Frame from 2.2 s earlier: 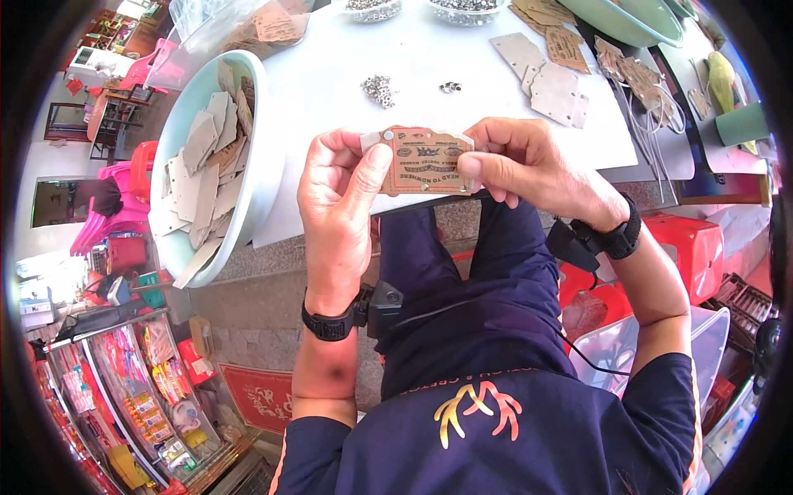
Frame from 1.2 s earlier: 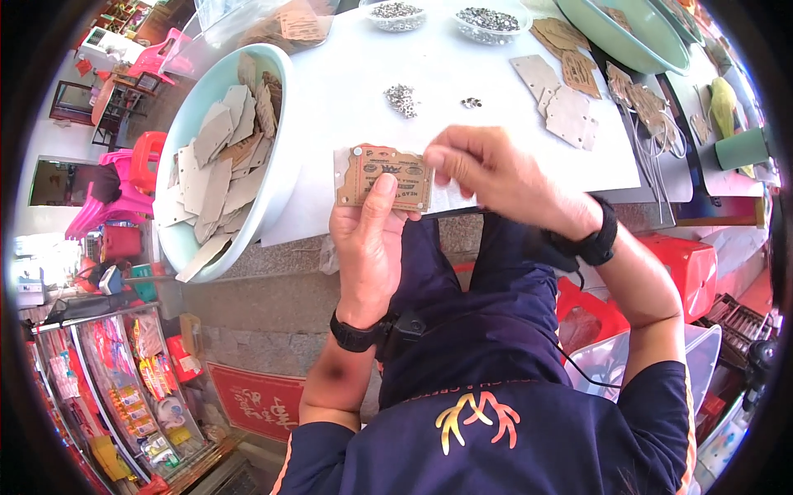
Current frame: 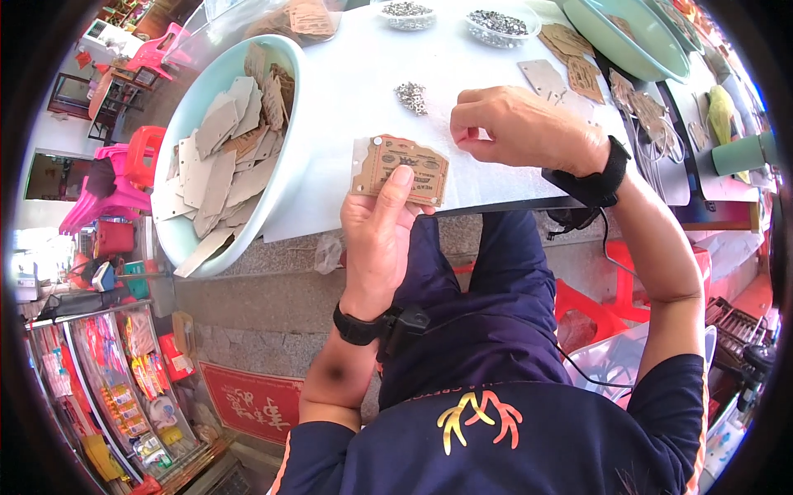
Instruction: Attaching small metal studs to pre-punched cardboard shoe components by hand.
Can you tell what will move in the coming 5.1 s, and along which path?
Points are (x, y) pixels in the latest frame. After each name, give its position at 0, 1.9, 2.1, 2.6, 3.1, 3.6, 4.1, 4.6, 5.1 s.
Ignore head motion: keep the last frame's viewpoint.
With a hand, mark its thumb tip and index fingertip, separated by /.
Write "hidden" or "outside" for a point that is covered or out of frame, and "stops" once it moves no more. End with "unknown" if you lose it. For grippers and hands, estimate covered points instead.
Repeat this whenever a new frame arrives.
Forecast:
brown printed cardboard tag with grey backing: (399, 171) (424, 177) (436, 183) (442, 184) (446, 184) (441, 174) (439, 167) (430, 165) (431, 165)
left hand: (400, 171)/(406, 151) (430, 178)/(432, 149) (440, 185)/(443, 155) (451, 188)/(459, 163) (454, 188)/(455, 160) (454, 178)/(452, 154) (451, 167)/(445, 144) (434, 154)/(435, 132) (433, 155)/(434, 135)
right hand: (470, 137)/(470, 131) (460, 151)/(452, 154) (470, 163)/(458, 171) (481, 166)/(468, 173) (489, 168)/(471, 171) (477, 172)/(466, 158) (477, 162)/(462, 152) (467, 162)/(449, 152) (467, 159)/(453, 153)

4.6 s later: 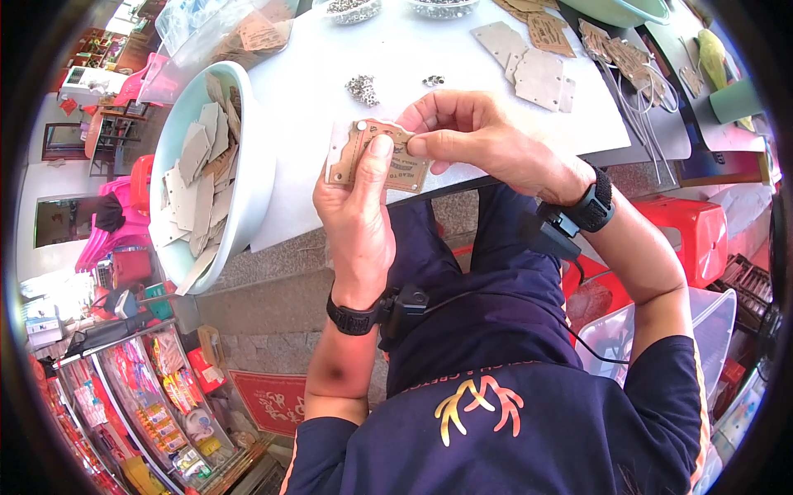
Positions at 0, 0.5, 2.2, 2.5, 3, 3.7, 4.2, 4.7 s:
brown printed cardboard tag with grey backing: (378, 156) (379, 156) (360, 161) (360, 161) (361, 160) (367, 159) (373, 160) (378, 159)
small silver metal stud: hidden hidden hidden hidden hidden (436, 126) (439, 126) (405, 135)
left hand: (378, 145)/(379, 122) (377, 146)/(379, 124) (364, 157)/(358, 130) (364, 154)/(360, 129) (367, 155)/(363, 130) (374, 154)/(369, 129) (385, 155)/(380, 131) (391, 151)/(388, 131)
right hand: (413, 146)/(399, 139) (413, 143)/(403, 139) (432, 69)/(433, 64) (434, 52)/(438, 52) (435, 76)/(436, 71) (448, 121)/(452, 115) (448, 123)/(454, 115) (415, 141)/(419, 133)

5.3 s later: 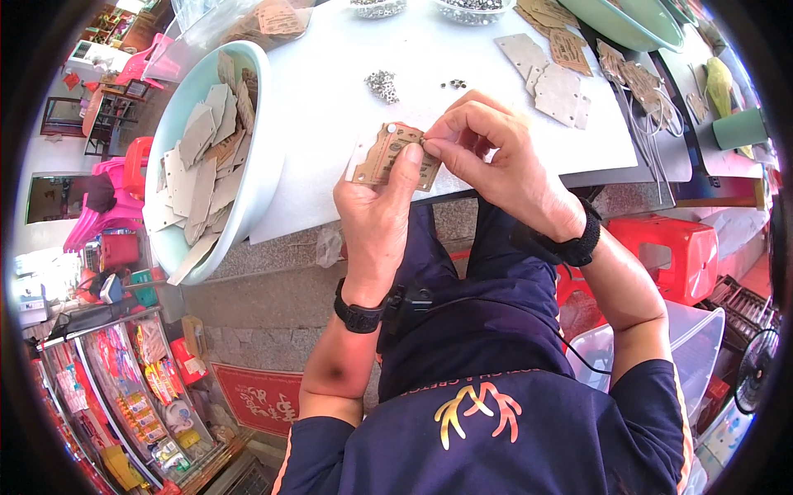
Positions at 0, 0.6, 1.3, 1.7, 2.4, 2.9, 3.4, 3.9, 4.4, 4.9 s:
brown printed cardboard tag with grey backing: (395, 157) (398, 159) (398, 166) (403, 171) (405, 169) (388, 161) (384, 170) (366, 144) (354, 156) (355, 156)
small silver metal stud: (424, 140) (427, 143) hidden hidden hidden (417, 145) (406, 137) (395, 130) (378, 140) (381, 141)
left hand: (412, 150)/(409, 132) (418, 151)/(411, 131) (418, 161)/(411, 139) (423, 170)/(403, 141) (426, 168)/(418, 142) (399, 157)/(397, 130) (405, 159)/(397, 133) (395, 174)/(397, 150) (381, 182)/(381, 163) (381, 183)/(384, 164)
right hand: (435, 149)/(439, 141) (437, 150)/(442, 142) (437, 153)/(424, 137) (445, 164)/(440, 151) (436, 155)/(433, 153) (443, 169)/(439, 172) (439, 182)/(441, 186) (422, 154)/(426, 167) (417, 92)/(420, 87) (407, 88)/(418, 84)

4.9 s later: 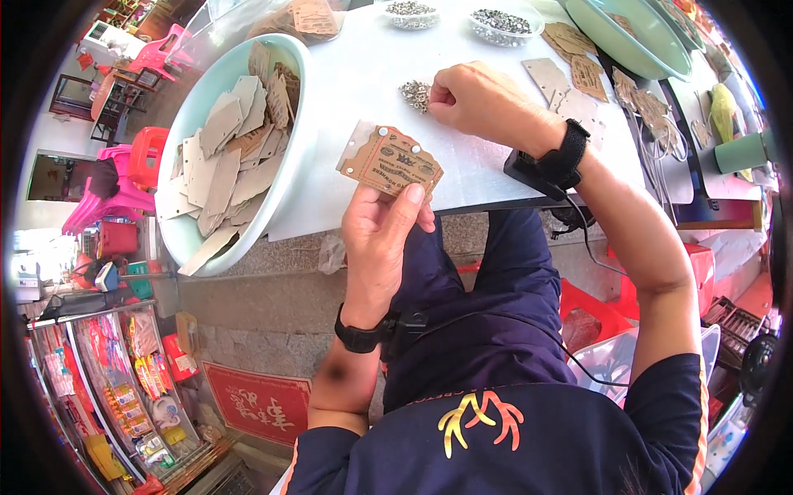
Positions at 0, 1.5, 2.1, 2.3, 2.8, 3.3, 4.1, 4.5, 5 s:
brown printed cardboard tag with grey backing: (390, 161) hidden (393, 154) (401, 148) (417, 133) (443, 128) (437, 131) (428, 131) (423, 131)
small silver metal stud: (416, 148) hidden (419, 141) (426, 135) (440, 118) (468, 116) (462, 120) (452, 120) (451, 118)
right hand: (438, 100)/(448, 98) (453, 114)/(458, 106) (496, 158)/(498, 151) (496, 157)/(497, 145) (483, 149)/(483, 145) (501, 154)/(490, 171) (496, 156)/(487, 169) (495, 160)/(481, 172) (491, 148)/(478, 174)

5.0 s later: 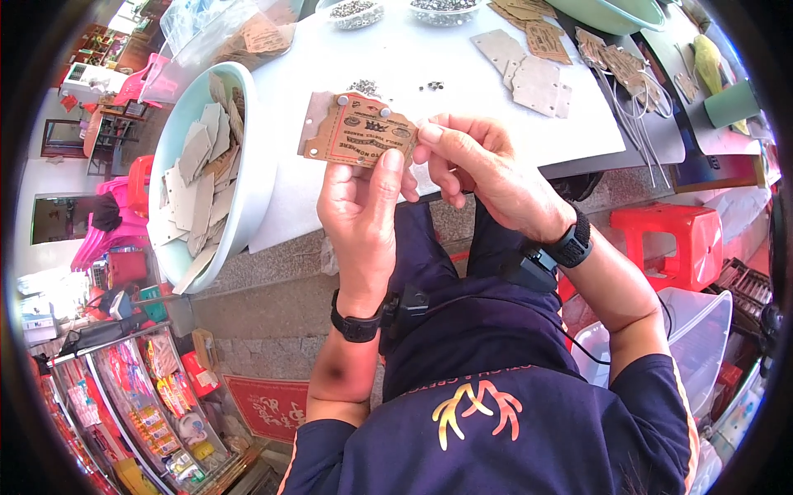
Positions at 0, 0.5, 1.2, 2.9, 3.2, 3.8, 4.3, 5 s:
brown printed cardboard tag with grey backing: (358, 130) (359, 128) (361, 127) (353, 143) (354, 141) (357, 141) (359, 142) (367, 145)
small silver metal stud: (384, 111) (383, 111) (384, 110) (367, 123) (370, 120) (373, 121) (377, 121) (388, 126)
left hand: (393, 154)/(387, 136) (393, 151)/(387, 127) (391, 152)/(386, 130) (390, 157)/(397, 152) (392, 154)/(396, 148) (395, 154)/(398, 150) (396, 155)/(401, 152) (405, 157)/(408, 152)
right hand: (429, 134)/(423, 162) (429, 134)/(421, 151) (423, 133)/(420, 157) (431, 77)/(431, 68) (428, 82)/(437, 80) (465, 140)/(467, 129) (461, 134)/(469, 127) (439, 159)/(442, 152)

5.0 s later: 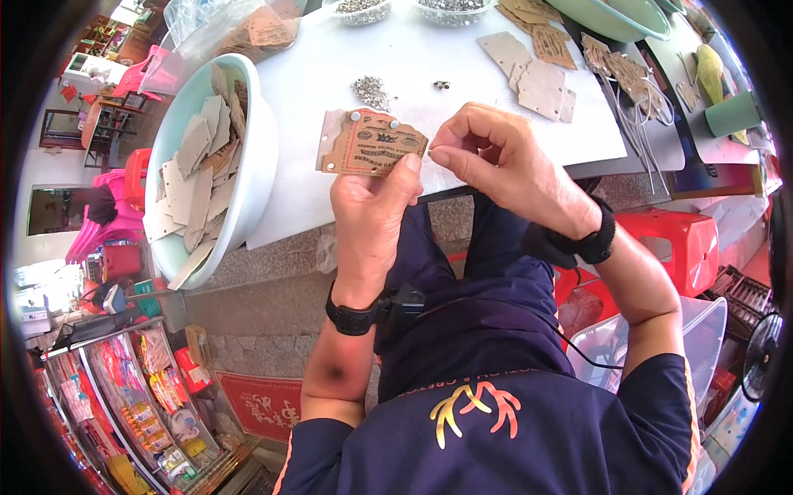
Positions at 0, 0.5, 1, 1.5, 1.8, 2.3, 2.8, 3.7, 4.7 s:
brown printed cardboard tag with grey backing: (372, 142) (375, 144) (376, 143) (380, 144) (378, 143) (363, 129) (364, 128) (373, 132) (385, 125)
small silver metal stud: (394, 124) (398, 123) (400, 123) (406, 125) (401, 122) (377, 103) (381, 103) (394, 107) (408, 104)
left hand: (411, 156)/(413, 151) (413, 159)/(420, 153) (414, 161)/(420, 150) (420, 164)/(423, 153) (419, 161)/(424, 150) (403, 136)/(412, 125) (405, 136)/(412, 127) (413, 140)/(413, 122) (423, 144)/(426, 128)
right hand: (444, 159)/(447, 152) (434, 158)/(438, 155) (437, 162)/(442, 160) (439, 159)/(442, 156) (437, 157)/(439, 153) (425, 140)/(423, 136) (429, 135)/(429, 138) (428, 135)/(429, 139) (436, 133)/(432, 140)

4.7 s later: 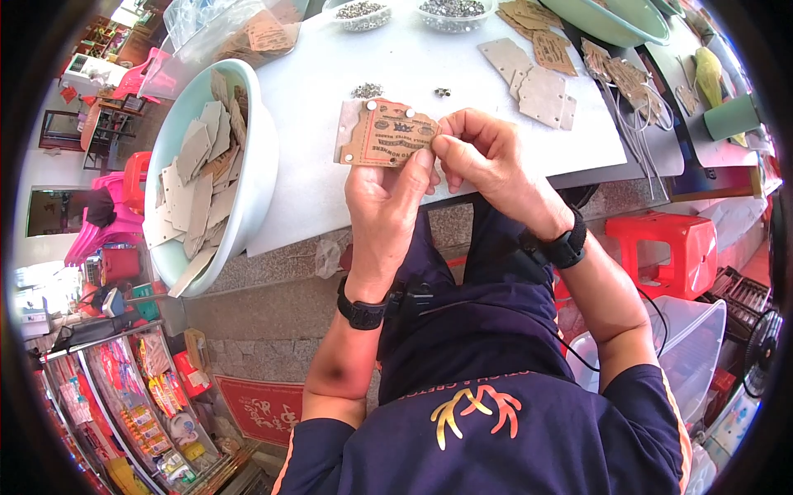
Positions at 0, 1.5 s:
brown printed cardboard tag with grey backing: (385, 134) (389, 151)

